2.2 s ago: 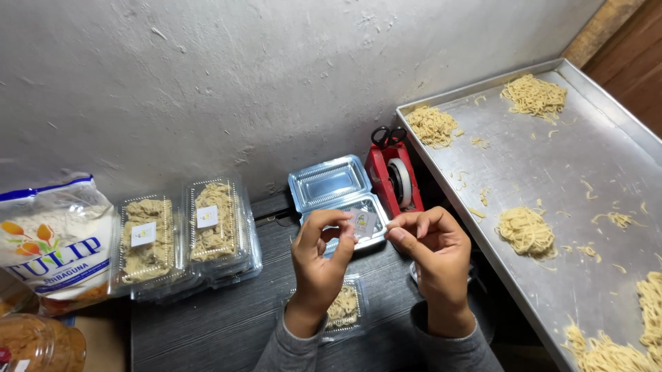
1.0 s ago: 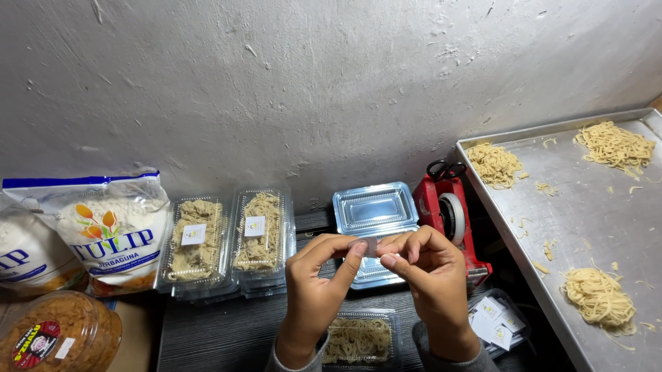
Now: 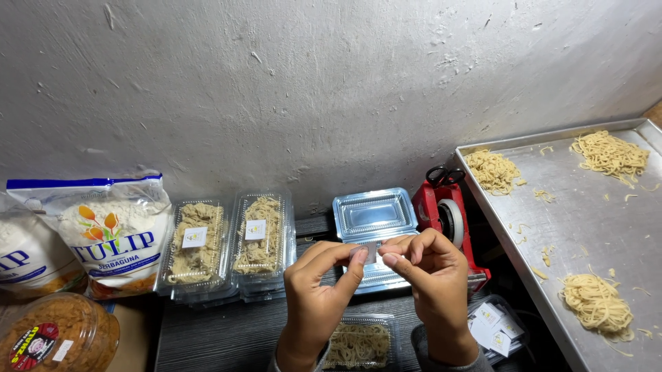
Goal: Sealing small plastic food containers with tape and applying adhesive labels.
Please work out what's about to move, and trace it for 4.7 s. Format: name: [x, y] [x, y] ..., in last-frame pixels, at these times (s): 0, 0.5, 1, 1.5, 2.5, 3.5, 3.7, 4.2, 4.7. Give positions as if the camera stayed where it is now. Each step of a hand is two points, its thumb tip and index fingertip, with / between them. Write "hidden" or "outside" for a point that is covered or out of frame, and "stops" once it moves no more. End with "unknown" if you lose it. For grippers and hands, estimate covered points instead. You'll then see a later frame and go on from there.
small white square label with yellow logo: [367, 252] [367, 254] [356, 249] [352, 245] hidden [359, 246] [357, 250] [350, 260] [370, 246]
left hand: [365, 256]/[363, 252] [366, 257]/[363, 251] [358, 252]/[350, 227] [371, 260]/[370, 250] [367, 253]/[368, 249] [379, 256]/[377, 250] [376, 255]/[375, 238] [351, 258]/[369, 225] [367, 251]/[374, 224]
right hand: [386, 256]/[413, 263] [386, 258]/[413, 264] [391, 259]/[418, 266] [385, 265]/[411, 273] [417, 245]/[434, 253] [390, 258]/[414, 262] [394, 258]/[423, 263] [400, 257]/[427, 264] [401, 254]/[429, 262]

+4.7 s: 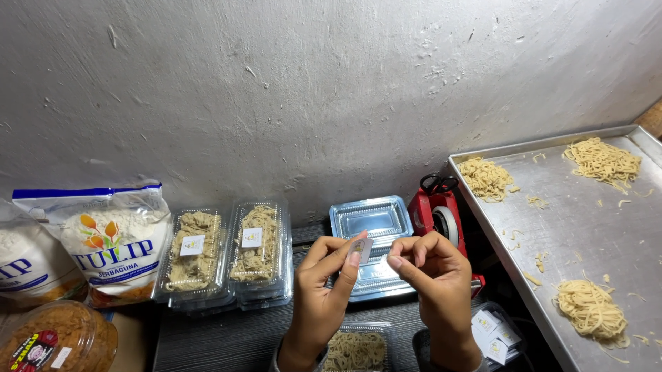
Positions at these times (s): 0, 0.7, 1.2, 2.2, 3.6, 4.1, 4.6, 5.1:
small white square label with yellow logo: [360, 251] [362, 258] [361, 260] [364, 261] [358, 256] [353, 262] [374, 254] [363, 251]
left hand: [356, 257]/[365, 230] [362, 260]/[371, 255] [363, 260]/[374, 265] [367, 263]/[376, 263] [359, 260]/[368, 243] [354, 257]/[355, 262] [361, 262]/[364, 262] [360, 261]/[360, 261]
right hand: [392, 260]/[419, 267] [381, 261]/[408, 266] [381, 259]/[409, 266] [379, 257]/[405, 265] [370, 265]/[390, 262] [366, 269]/[386, 266] [380, 259]/[396, 248] [413, 255]/[435, 225]

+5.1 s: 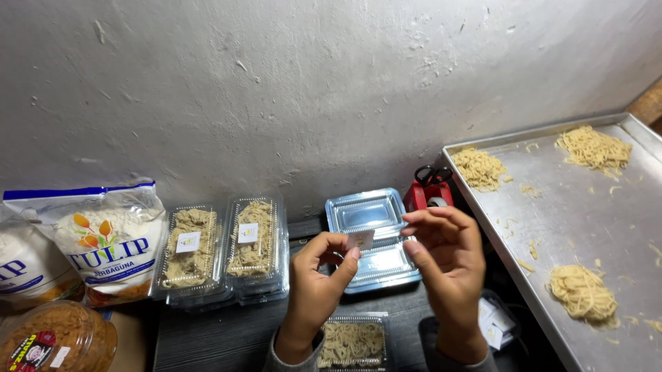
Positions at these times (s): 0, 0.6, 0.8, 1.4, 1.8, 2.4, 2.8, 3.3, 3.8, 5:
small white square label with yellow logo: [360, 241] [375, 271] [365, 273] [338, 267] [332, 267] [328, 264] [326, 264] [330, 265] [349, 270] [349, 299]
left hand: [357, 251]/[357, 251] [372, 284]/[371, 282] [363, 286]/[362, 284] [339, 284]/[335, 282] [333, 284]/[331, 284] [331, 279]/[328, 279] [329, 278]/[326, 279] [333, 281]/[330, 279] [349, 287]/[345, 284] [348, 319]/[345, 312]
right hand: [409, 243]/[430, 213] [473, 287]/[490, 255] [473, 278]/[475, 244] [465, 273]/[486, 236] [472, 270]/[490, 250] [468, 280]/[479, 267] [470, 282]/[482, 272] [467, 278]/[482, 281] [469, 274]/[490, 285] [463, 266]/[473, 244]

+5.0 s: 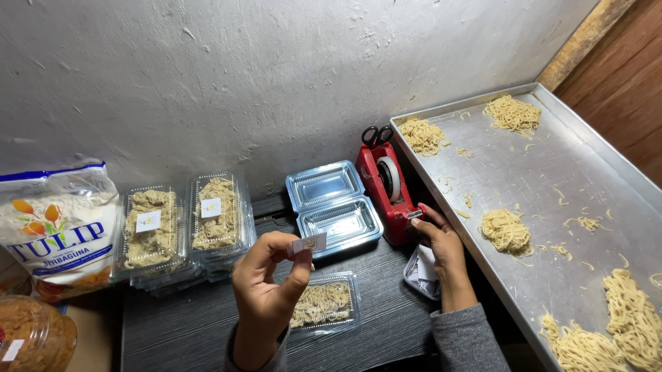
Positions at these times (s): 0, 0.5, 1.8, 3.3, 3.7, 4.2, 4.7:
small white square label with yellow logo: [309, 244] [300, 240] [328, 233] [290, 213] [289, 212] [275, 198] [278, 202]
left hand: [309, 259]/[306, 256] [300, 254]/[297, 253] [325, 241]/[325, 240] [288, 218]/[289, 221] [286, 218]/[286, 221] [271, 214]/[285, 205] [288, 216]/[291, 213]
right hand: [412, 224]/[420, 205] [411, 225]/[419, 203] [364, 241]/[369, 210] [325, 214]/[344, 176] [324, 218]/[342, 179] [323, 224]/[339, 185] [324, 221]/[334, 188]

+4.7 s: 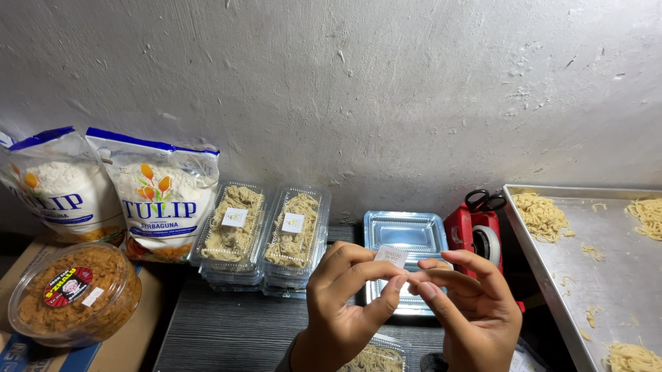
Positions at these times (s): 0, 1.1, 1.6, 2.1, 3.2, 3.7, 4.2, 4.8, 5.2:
small white square label with yellow logo: [391, 257] [400, 262] [392, 255] [402, 265] [400, 271] [398, 269] [399, 261] [401, 272] [400, 274]
left hand: [400, 279]/[402, 275] [410, 284]/[407, 282] [410, 282]/[400, 258] [405, 280]/[387, 236] [407, 280]/[391, 290] [404, 274]/[410, 271] [400, 274]/[406, 258] [400, 282]/[391, 287] [399, 282]/[389, 289]

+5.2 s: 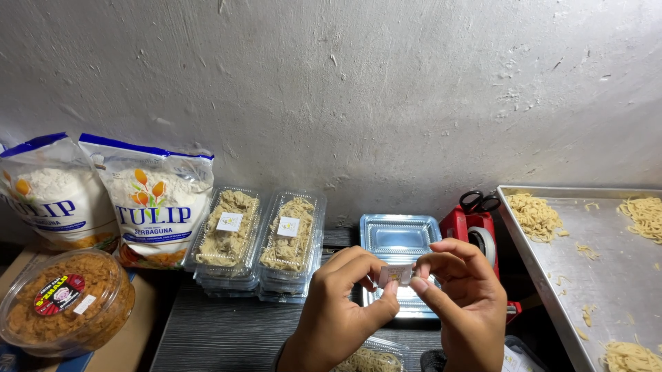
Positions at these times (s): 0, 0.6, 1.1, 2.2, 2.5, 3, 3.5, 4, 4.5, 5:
small white square label with yellow logo: [395, 276] [397, 277] [397, 280] [415, 274] [392, 301] [360, 357] [358, 365] stops
left hand: [394, 284]/[384, 291] [394, 287]/[385, 293] [396, 292]/[385, 296] [398, 276]/[400, 269] [371, 302]/[374, 296] [347, 334]/[347, 337] [339, 347]/[349, 349] [338, 354]/[347, 350] [346, 359]/[347, 349] [348, 369]/[347, 348]
right hand: [414, 281]/[433, 246] [416, 278]/[432, 245] [414, 281]/[433, 249] [425, 277]/[454, 246] [400, 298]/[424, 263] [363, 353]/[362, 335] [363, 361]/[364, 345] [365, 361]/[369, 350] stops

